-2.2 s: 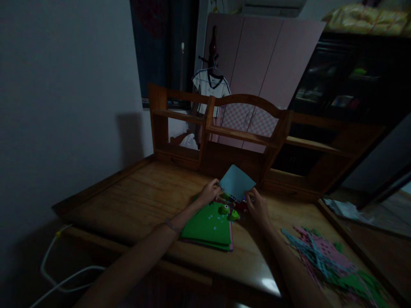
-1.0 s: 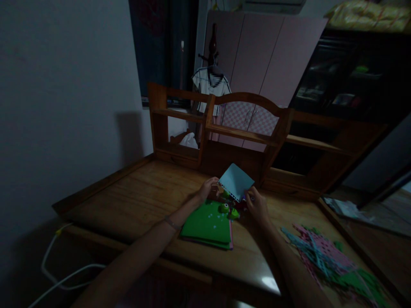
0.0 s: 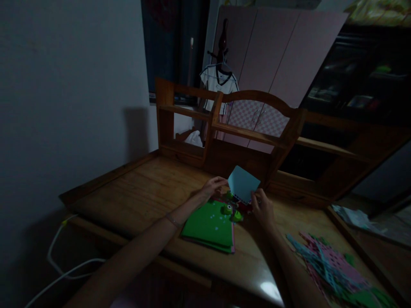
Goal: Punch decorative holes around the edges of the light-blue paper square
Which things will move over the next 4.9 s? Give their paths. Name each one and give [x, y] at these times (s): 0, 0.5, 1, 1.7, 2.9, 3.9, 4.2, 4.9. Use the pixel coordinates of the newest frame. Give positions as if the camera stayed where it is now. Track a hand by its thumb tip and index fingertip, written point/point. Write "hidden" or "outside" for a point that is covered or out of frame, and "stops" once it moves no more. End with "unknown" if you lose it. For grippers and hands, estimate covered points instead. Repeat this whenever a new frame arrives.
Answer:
light-blue paper square: [243, 184] [244, 183] [243, 185] [244, 186] [240, 186] [239, 187] [239, 187] [229, 170]
purple craft punch: [253, 205] [255, 204] [257, 204] [256, 205] [254, 204] [256, 204] [258, 205] [263, 198]
left hand: [226, 182]/[227, 182] [229, 187]/[228, 183] [227, 185]/[227, 183] [228, 187]/[228, 183] [226, 181]/[228, 183] [234, 197]/[231, 201] [234, 196]/[229, 201] [223, 180]/[221, 190]
right hand: [253, 195]/[253, 197] [257, 193]/[256, 199] [255, 193]/[255, 198] [253, 194]/[254, 200] [254, 193]/[252, 197] [254, 193]/[252, 198] [256, 192]/[254, 201] [265, 195]/[259, 186]

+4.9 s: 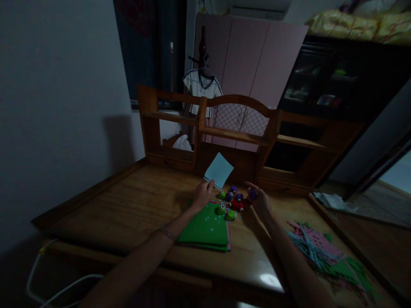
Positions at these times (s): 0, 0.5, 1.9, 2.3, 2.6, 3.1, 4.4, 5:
light-blue paper square: [219, 171] [220, 171] [215, 174] [221, 174] [221, 178] [219, 177] [221, 181] [221, 180]
purple craft punch: [252, 194] [242, 194] [235, 191] [235, 191] [235, 191] hidden hidden hidden
green craft punch: [220, 210] [220, 210] [242, 192] [246, 193] [244, 193] [239, 192] [237, 195] [235, 195]
left hand: [215, 182]/[213, 191] [215, 182]/[214, 191] [223, 188]/[223, 187] [223, 188]/[219, 195] [224, 191]/[220, 195] [223, 189]/[218, 200] [227, 195]/[225, 196] [226, 192]/[223, 198]
right hand: [254, 191]/[248, 184] [239, 194]/[237, 188] [238, 191]/[237, 187] [255, 185]/[241, 193] [250, 186]/[239, 194] [242, 187]/[235, 187] [239, 189]/[235, 201] [237, 191]/[232, 200]

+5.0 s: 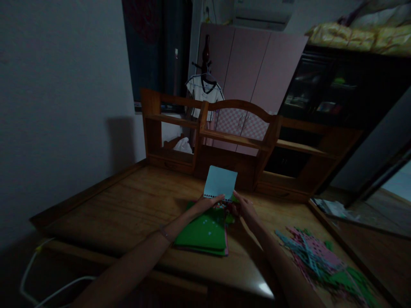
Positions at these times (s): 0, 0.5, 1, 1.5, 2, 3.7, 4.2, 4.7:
left hand: [224, 195]/[222, 202] [224, 196]/[222, 202] [225, 196]/[226, 195] [226, 196]/[227, 195] [225, 196]/[225, 199] [226, 198]/[226, 202] unknown

